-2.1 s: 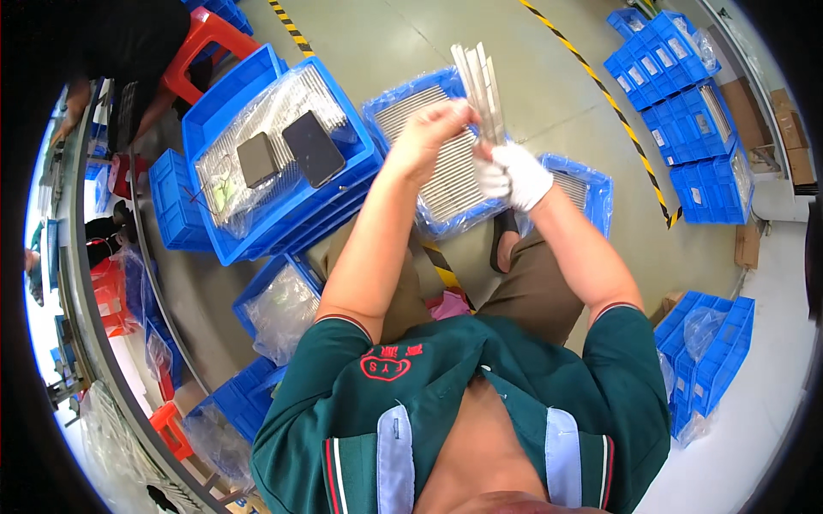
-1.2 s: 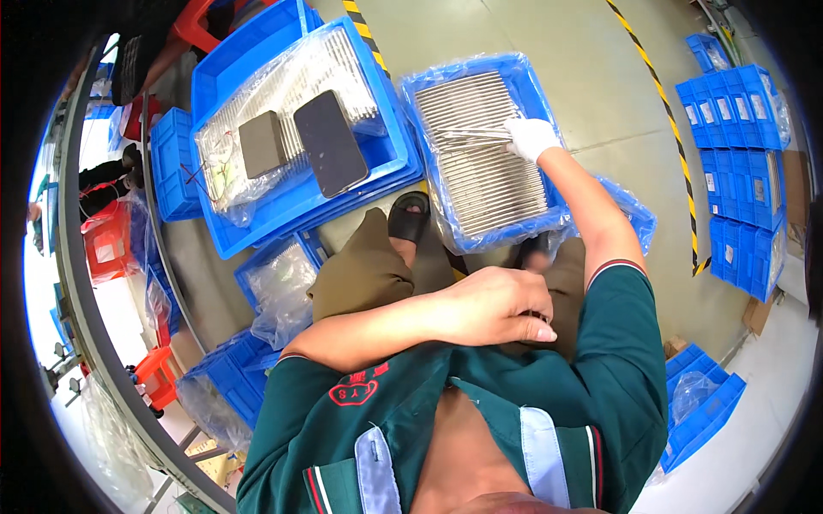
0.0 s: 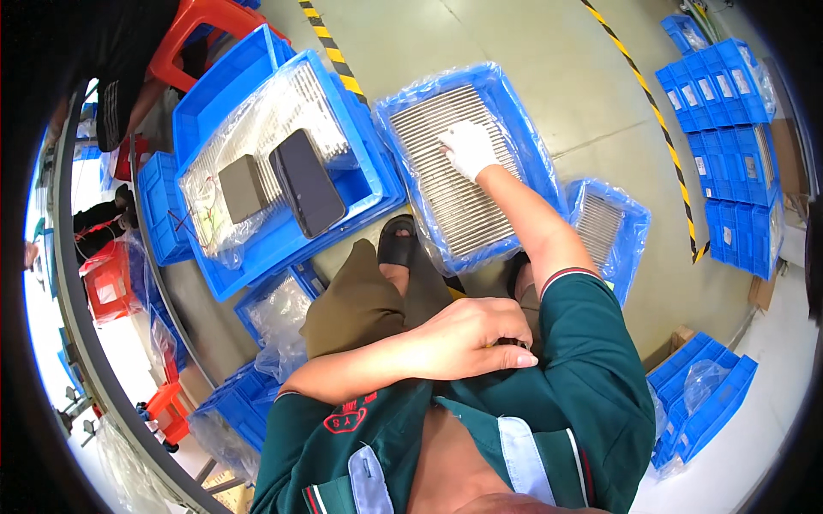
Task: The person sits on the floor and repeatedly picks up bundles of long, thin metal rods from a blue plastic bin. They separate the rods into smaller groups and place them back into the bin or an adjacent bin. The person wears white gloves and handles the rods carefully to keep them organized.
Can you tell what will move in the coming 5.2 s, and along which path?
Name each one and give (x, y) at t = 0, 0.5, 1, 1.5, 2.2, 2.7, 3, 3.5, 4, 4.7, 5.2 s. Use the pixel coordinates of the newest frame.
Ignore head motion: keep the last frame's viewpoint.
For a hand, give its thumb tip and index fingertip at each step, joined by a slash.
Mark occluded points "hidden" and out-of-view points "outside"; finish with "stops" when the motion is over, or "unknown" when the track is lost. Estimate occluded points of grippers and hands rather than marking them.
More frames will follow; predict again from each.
bundle of thin metal rods: hidden hidden hidden hidden (564, 254) (562, 253) (583, 265) (620, 171) (499, 143) (519, 130) (590, 134)
left hand: (529, 364)/(519, 346) (530, 364)/(521, 346) (535, 320)/(531, 320) (537, 282)/(528, 286) (537, 266)/(522, 277) (536, 275)/(526, 279) (534, 248)/(525, 258) (477, 146)/(495, 166) (379, 119)/(417, 125) (495, 166)/(509, 175) (518, 194)/(523, 212)
right hand: (447, 143)/(449, 140) (487, 108)/(485, 121) (620, 196)/(624, 184) (596, 280)/(597, 272) (578, 273)/(578, 270) (556, 270)/(562, 272) (579, 275)/(573, 287) (606, 224)/(602, 224) (506, 196)/(510, 198) (517, 177)/(522, 175) (557, 145)/(544, 146)

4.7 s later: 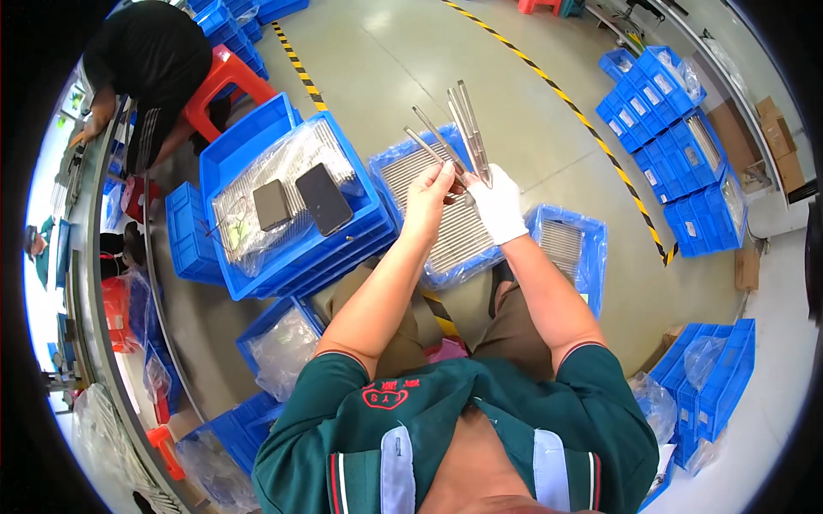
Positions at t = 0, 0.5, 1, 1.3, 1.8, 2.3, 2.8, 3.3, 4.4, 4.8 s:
bundle of thin metal rods: (463, 145) (506, 136) (520, 143) (575, 138) (472, 142) (454, 161) (459, 161) (467, 156) (516, 149) (468, 162)
left hand: (449, 165)/(461, 173) (466, 179)/(472, 193) (489, 205)/(495, 220) (467, 208)/(464, 228) (469, 189)/(471, 205) (386, 136)/(408, 141) (417, 143)/(434, 149) (458, 167)/(468, 179) (468, 182)/(475, 207) (465, 187)/(474, 203)
right hand: (468, 178)/(473, 179) (489, 151)/(483, 156) (494, 147)/(495, 157) (554, 132)/(550, 144) (470, 162)/(473, 169) (465, 192)/(468, 197) (470, 189)/(476, 192) (470, 180)/(475, 179) (506, 150)/(504, 158) (470, 165)/(469, 173)

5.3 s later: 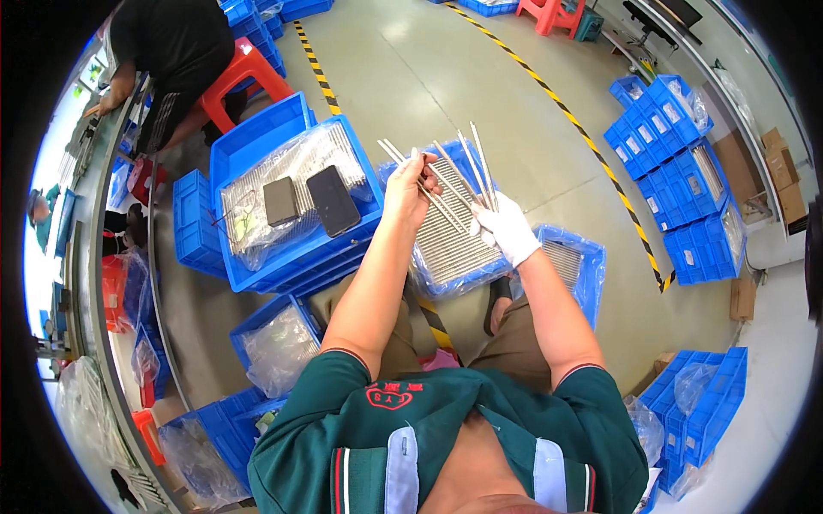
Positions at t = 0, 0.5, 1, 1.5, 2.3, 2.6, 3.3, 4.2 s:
bundle of thin metal rods: (457, 182) (461, 182) (471, 187) (472, 188) (488, 181) (512, 189) (476, 195) (454, 190)
left hand: (414, 152)/(431, 160) (445, 167)/(456, 175) (462, 187)/(473, 193) (465, 191)/(474, 200) (483, 205)/(481, 216) (501, 232)/(495, 241) (472, 196)/(483, 211) (445, 167)/(456, 175)
right hand: (475, 207)/(473, 207) (473, 201)/(471, 198) (474, 194)/(470, 195) (473, 192)/(472, 196) (491, 170)/(487, 175) (512, 159)/(510, 164) (476, 182)/(475, 193) (473, 202)/(469, 200)

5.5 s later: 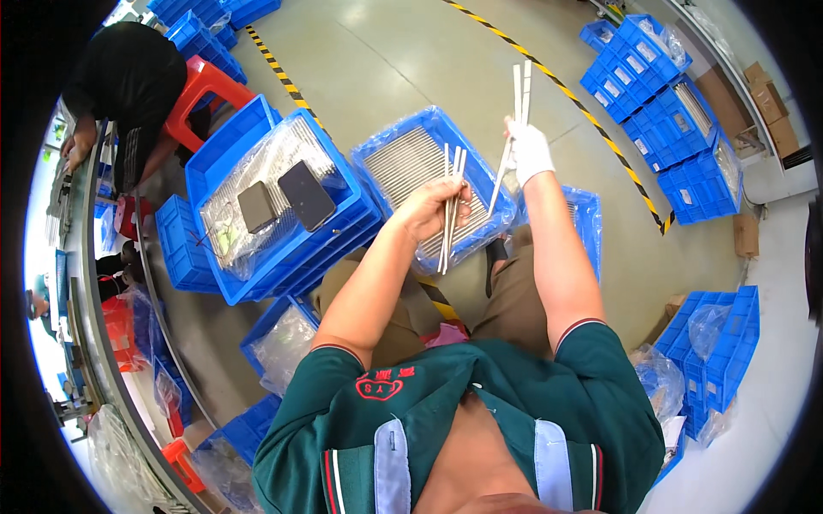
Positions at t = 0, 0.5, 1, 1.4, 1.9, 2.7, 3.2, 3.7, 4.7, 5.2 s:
bundle of thin metal rods: (473, 186) (440, 181) (400, 167) (404, 168) (413, 171) (437, 180) (469, 208) (443, 191) (386, 167) (414, 176)
left hand: (457, 178)/(465, 193) (444, 168)/(453, 181) (377, 132)/(393, 136) (378, 135)/(397, 138) (404, 140)/(418, 143) (446, 169)/(451, 180) (477, 196)/(476, 213) (435, 160)/(449, 177) (359, 131)/(380, 134) (403, 141)/(420, 146)
right hand: (507, 118)/(508, 131) (447, 150)/(452, 163) (455, 174)/(454, 180) (450, 172)/(448, 174) (447, 173)/(444, 172) (456, 141)/(455, 152) (505, 116)/(501, 127) (445, 152)/(450, 160) (444, 182)/(432, 175) (434, 169)/(429, 155)

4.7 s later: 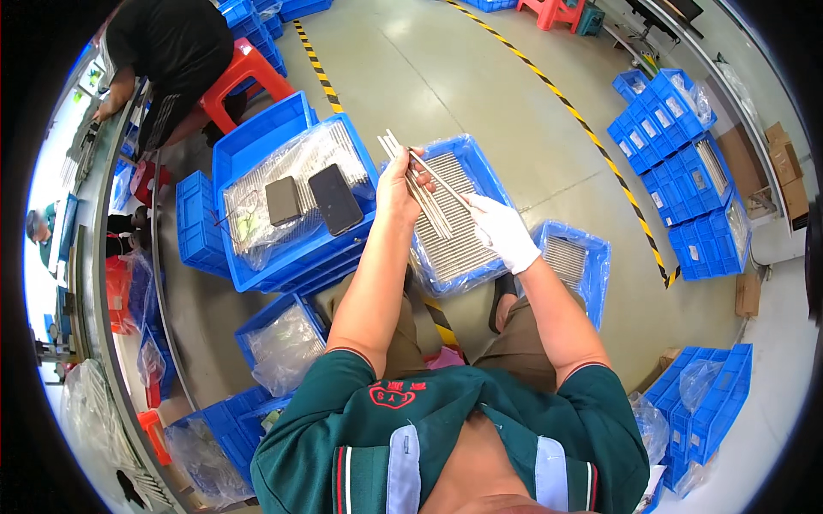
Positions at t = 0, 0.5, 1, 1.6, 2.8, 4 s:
bundle of thin metal rods: (419, 186) (444, 200) (432, 202) (455, 212) (467, 219) (517, 177)
left hand: (399, 148)/(418, 154) (438, 164)/(454, 172) (432, 167)/(444, 176) (463, 183)/(473, 191) (463, 183)/(474, 198) (530, 249)/(524, 240)
right hand: (472, 210)/(461, 202) (464, 197)/(461, 182) (467, 202)/(468, 183) (468, 186)/(461, 177) (484, 186)/(488, 194) (512, 213)/(513, 214)

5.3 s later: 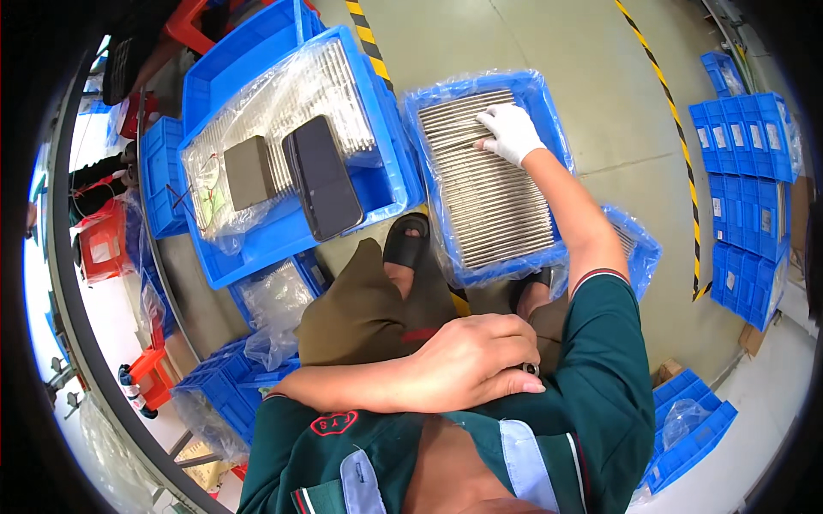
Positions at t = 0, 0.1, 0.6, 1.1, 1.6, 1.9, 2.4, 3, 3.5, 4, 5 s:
bundle of thin metal rods: hidden hidden hidden hidden hidden hidden hidden (582, 255) (587, 276) (686, 274) (560, 161)
left hand: (533, 392)/(526, 364) (536, 393)/(529, 364) (534, 393)/(527, 369) (532, 399)/(528, 375) (544, 338)/(540, 334) (560, 308)/(549, 309) (536, 279)/(527, 279) (537, 282)/(523, 285) (546, 288)/(536, 286) (557, 211)/(558, 236) (528, 171)/(542, 187)
right hand: (479, 142)/(482, 120) (477, 136)/(479, 118) (451, 139)/(456, 123) (519, 96)/(511, 107) (630, 271)/(636, 264) (601, 329)/(604, 320) (611, 262)/(612, 256) (586, 279)/(586, 277) (584, 288)/(577, 298) (654, 304)/(647, 301) (556, 215)/(549, 211)

